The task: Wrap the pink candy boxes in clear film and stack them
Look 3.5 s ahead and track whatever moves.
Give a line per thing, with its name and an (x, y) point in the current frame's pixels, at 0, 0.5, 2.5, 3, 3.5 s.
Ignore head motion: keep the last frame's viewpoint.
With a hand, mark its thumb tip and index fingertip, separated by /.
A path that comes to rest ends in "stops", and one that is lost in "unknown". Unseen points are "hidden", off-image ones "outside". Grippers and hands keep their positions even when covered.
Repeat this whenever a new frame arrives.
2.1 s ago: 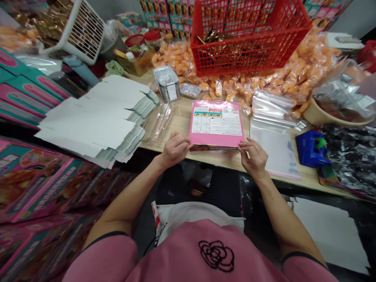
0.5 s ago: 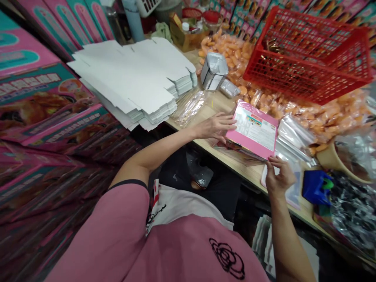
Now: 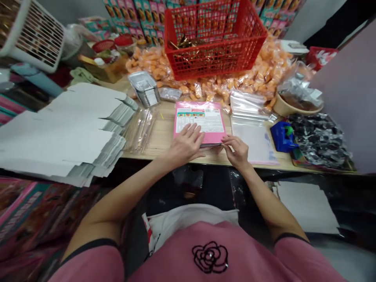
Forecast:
left hand: (205, 154)/(204, 133) (211, 146)/(209, 137) (166, 116)/(170, 113) (173, 123)/(184, 126) (158, 125)/(178, 128)
right hand: (222, 144)/(221, 146) (225, 143)/(223, 144) (236, 117)/(223, 115) (225, 126)/(216, 129) (227, 125)/(221, 124)

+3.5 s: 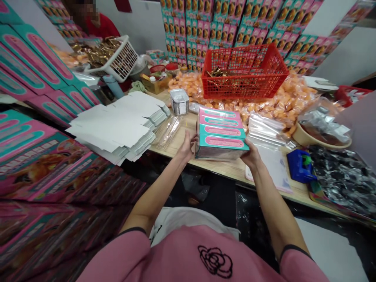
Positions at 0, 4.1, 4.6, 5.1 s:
left hand: (186, 128)/(200, 134) outside unknown

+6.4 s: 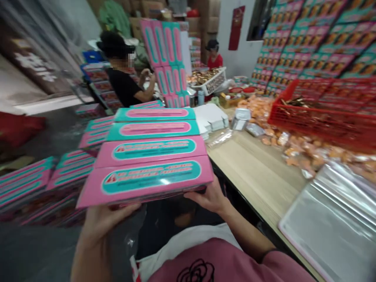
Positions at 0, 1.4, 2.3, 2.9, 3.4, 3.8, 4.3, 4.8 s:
bundle of four pink and teal candy boxes: (150, 157) (267, 159) stops
clear film bag: (335, 223) (336, 221) outside (340, 167) (271, 142) (268, 142) (264, 146) (278, 149)
left hand: (139, 205)/(133, 182) (232, 139)/(232, 138) outside (326, 135)/(318, 138) (268, 127)/(263, 127) (266, 132)/(267, 124) (239, 154)/(248, 154) (271, 186)/(277, 184)
right hand: (183, 196)/(192, 161) (308, 221)/(307, 225) outside outside/(356, 207) (287, 180)/(311, 178) (277, 171)/(284, 160) (270, 179)/(289, 159) (289, 186)/(286, 191)

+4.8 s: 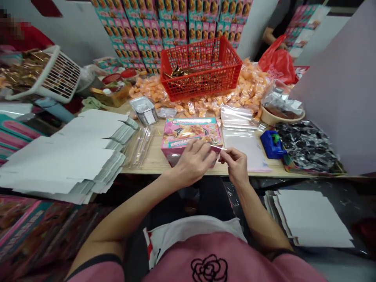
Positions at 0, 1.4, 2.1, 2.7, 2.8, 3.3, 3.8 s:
clear film bag: (194, 133) (203, 134) (201, 135) (200, 138) (197, 138) (196, 137) (194, 134)
left hand: (211, 163)/(213, 157) (217, 160)/(218, 167) (219, 161)/(218, 169) (212, 140)/(216, 130) (209, 142)/(214, 129) (209, 143)/(211, 128) (208, 133)/(209, 124)
right hand: (220, 152)/(221, 156) (224, 162)/(223, 162) (223, 161)/(221, 164) (210, 168)/(209, 173) (204, 173)/(203, 177) (187, 205)/(185, 207) (223, 176)/(222, 182)

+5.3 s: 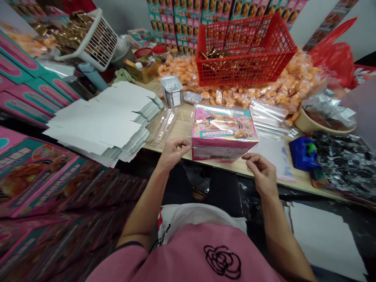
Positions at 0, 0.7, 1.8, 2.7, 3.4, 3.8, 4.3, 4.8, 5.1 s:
clear film bag: (222, 129) (222, 128) (224, 123) stops
left hand: (191, 147)/(190, 150) (189, 146)/(186, 148) (189, 136)/(186, 138) (189, 133)/(186, 136) stops
right hand: (247, 160)/(249, 165) (255, 158)/(257, 161) (256, 145)/(256, 149) (256, 144)/(255, 149) (254, 143)/(253, 148) stops

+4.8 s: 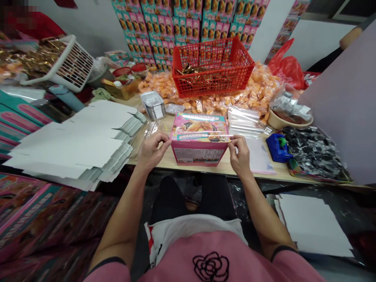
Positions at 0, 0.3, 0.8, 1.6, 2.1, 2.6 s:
left hand: (170, 141)/(167, 144) (170, 141)/(167, 145) (170, 140)/(167, 145) (169, 141)/(168, 139) (197, 145)/(159, 120) (180, 144)/(164, 119)
right hand: (230, 143)/(230, 148) (229, 144)/(230, 147) (229, 144)/(229, 148) (231, 144)/(230, 144) (203, 146)/(237, 129) (221, 144)/(233, 132)

